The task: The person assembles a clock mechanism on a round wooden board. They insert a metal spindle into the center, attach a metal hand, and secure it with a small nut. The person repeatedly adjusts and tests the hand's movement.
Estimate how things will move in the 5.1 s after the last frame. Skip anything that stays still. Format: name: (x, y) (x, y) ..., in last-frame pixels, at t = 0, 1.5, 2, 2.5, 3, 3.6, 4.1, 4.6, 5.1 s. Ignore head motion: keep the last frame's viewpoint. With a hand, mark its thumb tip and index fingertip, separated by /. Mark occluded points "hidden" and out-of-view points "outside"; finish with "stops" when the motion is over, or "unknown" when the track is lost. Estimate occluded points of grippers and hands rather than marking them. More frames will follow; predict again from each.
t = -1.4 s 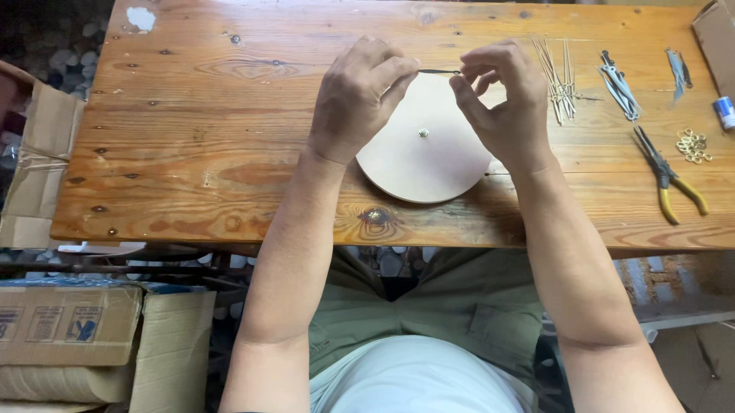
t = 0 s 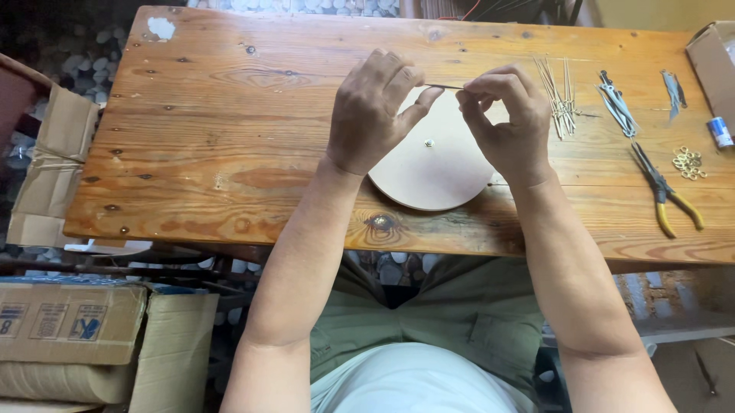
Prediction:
black metal clock hand: (443, 86) (455, 95) (473, 116) (450, 132) (448, 136) stops
left hand: (439, 86)/(419, 83) (453, 103)/(438, 102) (425, 94)/(413, 102) (423, 127)/(424, 120) (428, 141)/(426, 134) stops
right hand: (464, 90)/(468, 89) (471, 80)/(482, 79) (465, 90)/(458, 84) (439, 134)/(436, 123) (439, 143)/(437, 132) (443, 147)/(442, 135) (443, 145)/(444, 137) (443, 148)/(442, 138) (441, 141)/(439, 135)

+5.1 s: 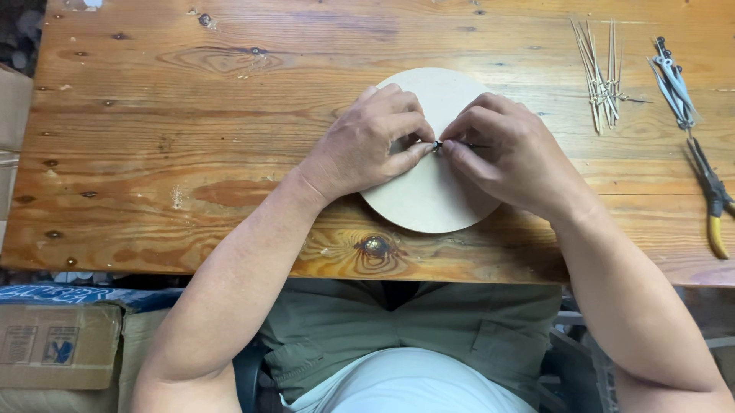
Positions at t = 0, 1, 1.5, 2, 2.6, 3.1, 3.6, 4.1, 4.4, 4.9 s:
black metal clock hand: (463, 145) (463, 148) (463, 146) (462, 143) (445, 159) (442, 160) stops
left hand: (430, 146)/(427, 145) (431, 148)/(428, 145) (428, 144)/(429, 142) (429, 145)/(425, 144) (422, 143)/(422, 144) (420, 144)/(420, 145) (418, 143)/(419, 147) (419, 141)/(412, 148) stops
right hand: (448, 145)/(447, 137) (449, 140)/(449, 144) (447, 139)/(453, 145) (444, 136)/(449, 141) (439, 146)/(444, 152) (434, 138)/(442, 148) (434, 139)/(442, 150) stops

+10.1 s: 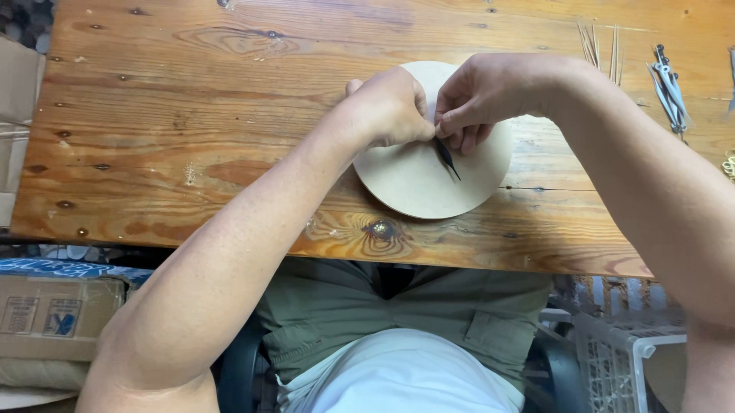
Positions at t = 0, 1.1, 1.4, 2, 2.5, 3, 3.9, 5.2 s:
left hand: (431, 131)/(424, 134) (425, 129)/(415, 122) (429, 131)/(418, 126) (426, 130)/(421, 129) (431, 132)/(413, 125) (431, 131)/(421, 129) stops

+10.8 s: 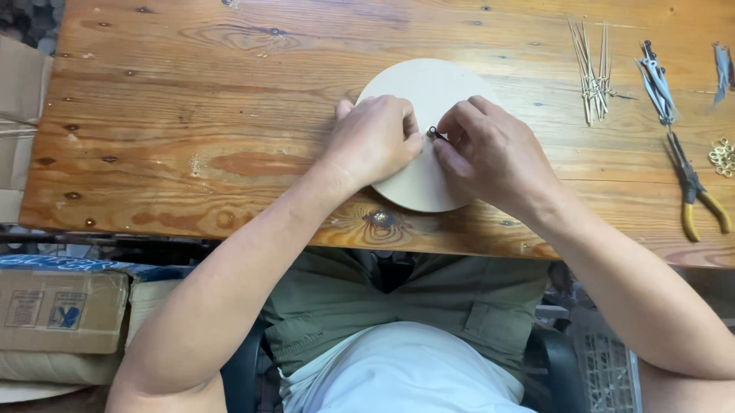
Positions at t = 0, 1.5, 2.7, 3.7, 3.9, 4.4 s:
left hand: (415, 134)/(410, 142) (429, 136)/(430, 129) (427, 133)/(429, 129) (429, 132)/(431, 130) (431, 135)/(432, 130) (432, 125)/(431, 136)
right hand: (437, 148)/(446, 133) (446, 142)/(445, 129) (443, 145)/(444, 131) (447, 131)/(448, 129) (441, 129)/(446, 130) (449, 131)/(448, 138)

